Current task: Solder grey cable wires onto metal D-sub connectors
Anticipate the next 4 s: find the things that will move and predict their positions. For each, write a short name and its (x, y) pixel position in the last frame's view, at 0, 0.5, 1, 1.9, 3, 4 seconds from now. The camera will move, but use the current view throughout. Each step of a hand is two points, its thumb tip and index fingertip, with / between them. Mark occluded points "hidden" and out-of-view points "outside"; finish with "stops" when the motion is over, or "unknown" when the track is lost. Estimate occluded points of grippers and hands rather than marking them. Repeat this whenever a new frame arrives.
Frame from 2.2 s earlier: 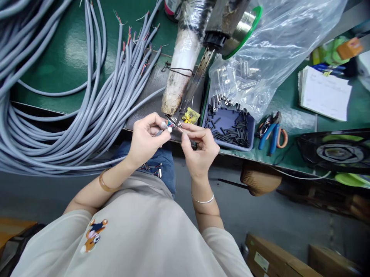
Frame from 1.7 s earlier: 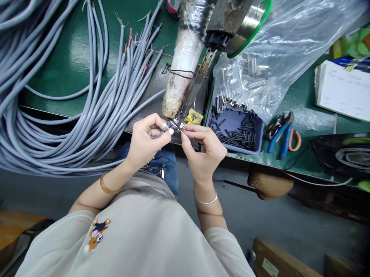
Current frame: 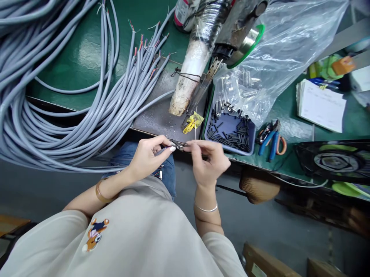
grey cable with D-sub connector: (169, 146) (144, 157) (128, 167) hidden hidden hidden
grey cable with coloured wire ends: hidden hidden (101, 124) (175, 146) (165, 142) (167, 145)
thin silver solder wire: (195, 128) (229, 146) (218, 135) (204, 122) (199, 113) (197, 118)
left hand: (173, 149)/(172, 151) (150, 153)/(153, 154) (109, 125)/(109, 119) (182, 151)/(183, 147) (173, 145)/(165, 145) (173, 145)/(172, 148)
right hand: (192, 143)/(192, 144) (276, 221)/(259, 201) unknown

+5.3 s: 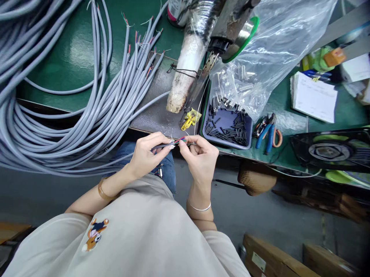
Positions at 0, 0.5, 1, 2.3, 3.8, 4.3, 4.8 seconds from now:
grey cable with coloured wire ends: (168, 145) (166, 143) (167, 143) (167, 143) (165, 143) (165, 149) (166, 154)
thin silver solder wire: (198, 112) (194, 112) (196, 112) (196, 114) (196, 112) (192, 117) (190, 122)
left hand: (173, 146)/(173, 148) (177, 145)/(170, 144) (176, 147)/(172, 142) (174, 147)/(173, 144) (173, 145)/(167, 146) (172, 150)/(165, 151) (172, 155)/(166, 154)
right hand: (180, 141)/(180, 143) (178, 142)/(178, 146) (178, 141)/(178, 144) (179, 143)/(177, 144) (185, 141)/(179, 140) (173, 148)/(169, 145) (189, 144)/(187, 149)

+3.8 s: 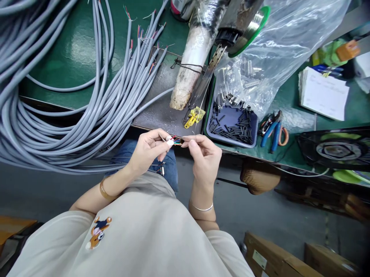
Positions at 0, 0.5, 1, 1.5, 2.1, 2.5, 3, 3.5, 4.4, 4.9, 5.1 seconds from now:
grey cable with coloured wire ends: (168, 141) (168, 147) (169, 152) (143, 159) (155, 144) (165, 144) (165, 141) (166, 141) (154, 149) (143, 154) (157, 139)
thin silver solder wire: (201, 109) (196, 114) (194, 119) (196, 125) (200, 119) (199, 115) (197, 118) (196, 116) (195, 120) (194, 127) (197, 118)
left hand: (176, 142)/(170, 144) (176, 148)/(168, 149) (176, 153)/(169, 152) (144, 158)/(142, 163) (161, 142)/(155, 144) (171, 143)/(166, 143) (172, 140)/(165, 143) (174, 141)/(167, 144) (159, 149)/(153, 150) (146, 155)/(140, 156) (163, 140)/(156, 140)
right hand: (189, 139)/(182, 138) (176, 146)/(172, 143) (193, 142)/(190, 147) (187, 151)/(183, 146) (176, 150)/(172, 148) (173, 145)/(171, 142) (190, 140)/(186, 144) (174, 142)/(172, 142) (182, 146)/(176, 145) (171, 153)/(166, 150) (169, 148)/(168, 143)

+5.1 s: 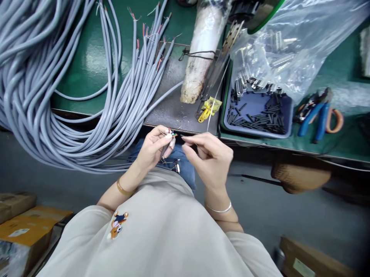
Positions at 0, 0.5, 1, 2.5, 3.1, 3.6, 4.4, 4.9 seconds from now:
grey cable with coloured wire ends: (169, 136) (180, 138) (179, 138) (172, 151) (139, 152) (158, 138) (179, 146) (188, 159)
metal D-sub connector: hidden hidden hidden hidden hidden hidden (263, 119) (234, 127)
thin silver solder wire: (212, 110) (215, 102) (211, 107) hidden hidden hidden hidden (238, 99)
left hand: (175, 137)/(169, 138) (189, 137)/(180, 140) (187, 138)/(178, 142) (177, 150)/(168, 151) (136, 153)/(141, 151) (163, 138)/(157, 138) (183, 145)/(186, 147) (186, 160)/(188, 163)
right hand: (183, 145)/(181, 140) (188, 137)/(188, 141) (190, 137)/(187, 138) (285, 83)/(290, 95) (266, 103)/(269, 100) unknown

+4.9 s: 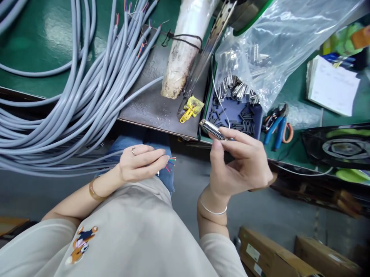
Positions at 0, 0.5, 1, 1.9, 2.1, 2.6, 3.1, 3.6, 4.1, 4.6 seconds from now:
grey cable with coloured wire ends: (165, 161) (164, 159) (157, 135) (167, 126) (166, 123) (168, 120) stops
metal D-sub connector: (213, 130) (188, 142) (191, 138) (180, 122) (179, 121) (181, 117) stops
thin silver solder wire: (219, 100) (212, 114) (211, 111) (207, 98) (206, 97) (207, 95) (204, 100) (205, 99) (203, 98) (202, 98)
left hand: (163, 162)/(164, 165) (160, 161)/(163, 167) (166, 137)/(159, 140) (175, 126)/(172, 131) (174, 125)/(169, 129) (176, 121)/(169, 124) stops
right hand: (214, 141)/(215, 141) (189, 160)/(183, 158) (199, 146)/(200, 149) (188, 134)/(190, 139) (186, 133)/(189, 139) (187, 130)/(189, 135) (186, 133)/(188, 139) (184, 131)/(187, 136) stops

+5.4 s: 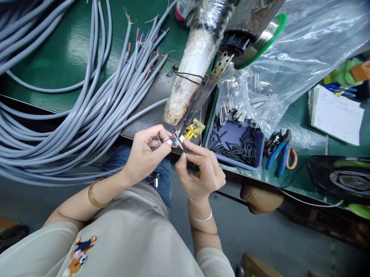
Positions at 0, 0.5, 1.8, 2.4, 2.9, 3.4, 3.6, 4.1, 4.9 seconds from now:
thin silver solder wire: (201, 125) (199, 125) (194, 121) (202, 127) (205, 128) (213, 135) (202, 125) stops
left hand: (175, 143)/(167, 147) (176, 144)/(168, 147) (174, 141)/(167, 146) (177, 145)/(168, 148) (174, 150)/(165, 150) (175, 146)/(164, 146) (175, 145)/(165, 145) (181, 139)/(168, 139) (180, 143)/(167, 141)
right hand: (181, 153)/(181, 159) (181, 150)/(183, 155) (180, 146)/(181, 150) (189, 154)/(189, 152) (182, 159)/(184, 161) (221, 173)/(238, 169) (192, 157)/(195, 156) (182, 150)/(182, 154) (181, 151)/(182, 157)

